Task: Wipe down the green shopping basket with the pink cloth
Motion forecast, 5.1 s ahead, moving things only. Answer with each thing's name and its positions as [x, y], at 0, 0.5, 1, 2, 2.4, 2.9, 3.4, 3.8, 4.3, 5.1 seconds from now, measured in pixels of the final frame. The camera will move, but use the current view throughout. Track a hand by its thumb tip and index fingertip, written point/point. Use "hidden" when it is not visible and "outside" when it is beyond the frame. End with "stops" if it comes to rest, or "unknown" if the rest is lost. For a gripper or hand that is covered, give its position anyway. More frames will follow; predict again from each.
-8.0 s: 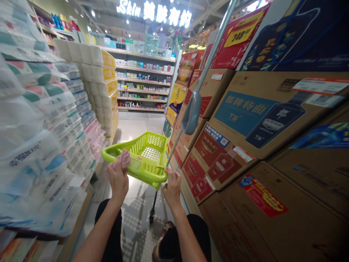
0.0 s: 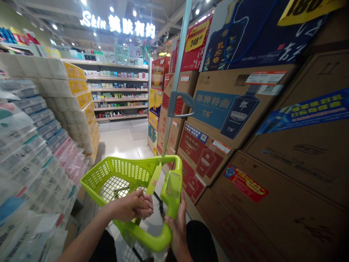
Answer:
green shopping basket cart: hidden hidden [135, 190] [134, 195] [133, 193] [131, 196] [132, 193] [133, 190] [135, 186] [138, 185]
pink cloth: [145, 202] [146, 199] [156, 220] [166, 210] [168, 207] [164, 218] [160, 230] [147, 215] [144, 202] [136, 199]
left hand: [147, 212]/[150, 218] [141, 207]/[148, 210] [148, 231]/[162, 223] [166, 207]/[165, 209] [167, 210]/[168, 207] unknown

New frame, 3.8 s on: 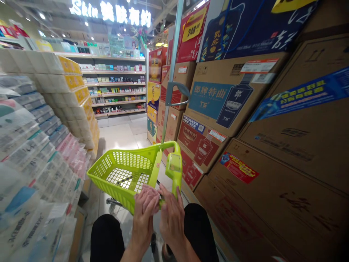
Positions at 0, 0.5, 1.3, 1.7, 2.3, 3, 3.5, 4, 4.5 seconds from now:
green shopping basket cart: [135, 176] [137, 173] [139, 173] [140, 176] [139, 176] [135, 176] [135, 174] [140, 172] [142, 174]
pink cloth: [149, 197] [146, 187] [138, 186] [134, 188] [169, 174] [154, 178] [151, 180] [130, 189] [123, 197]
left hand: [145, 205]/[152, 194] [145, 195]/[149, 184] [138, 191]/[142, 181] [130, 195]/[137, 185] [170, 181]/[175, 171] [153, 185]/[157, 176] [149, 189]/[153, 178] [130, 196]/[135, 185] [125, 203]/[131, 191]
right hand: [165, 201]/[161, 185] [159, 195]/[158, 185] [161, 183]/[158, 176] [164, 183]/[161, 174] [193, 169]/[185, 163] [187, 172]/[180, 165] [187, 171]/[183, 168] [162, 178]/[163, 175] [164, 174]/[166, 176]

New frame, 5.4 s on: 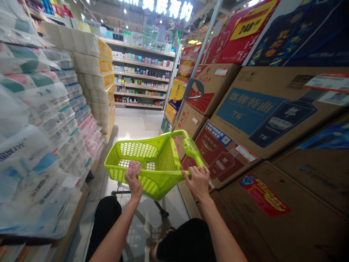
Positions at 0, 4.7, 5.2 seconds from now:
right hand: [185, 172]/[190, 174] [168, 184]/[177, 186] [172, 188]/[175, 183]

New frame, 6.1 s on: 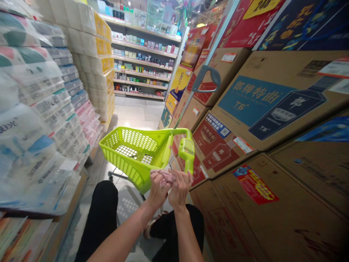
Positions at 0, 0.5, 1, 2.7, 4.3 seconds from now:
green shopping basket cart: [143, 153] [144, 153] [142, 152] [157, 157] [153, 154]
pink cloth: [165, 177] [163, 180] [151, 184] [131, 175] [131, 183]
left hand: [162, 185]/[167, 185] [164, 187]/[169, 186] [151, 188]/[156, 186] [136, 177]/[139, 173] [130, 188]/[138, 179]
right hand: [176, 182]/[168, 172] [196, 188]/[181, 173] [168, 173]/[164, 166] [153, 169]/[150, 173] [150, 188]/[150, 193]

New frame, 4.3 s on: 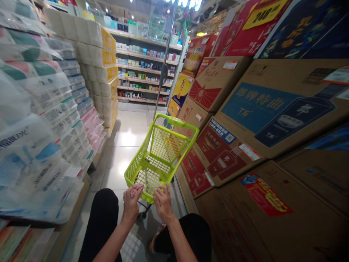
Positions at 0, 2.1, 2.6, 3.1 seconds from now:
right hand: [155, 196]/[154, 201] [164, 201]/[154, 198] [165, 200]/[154, 197] [160, 197]/[151, 200]

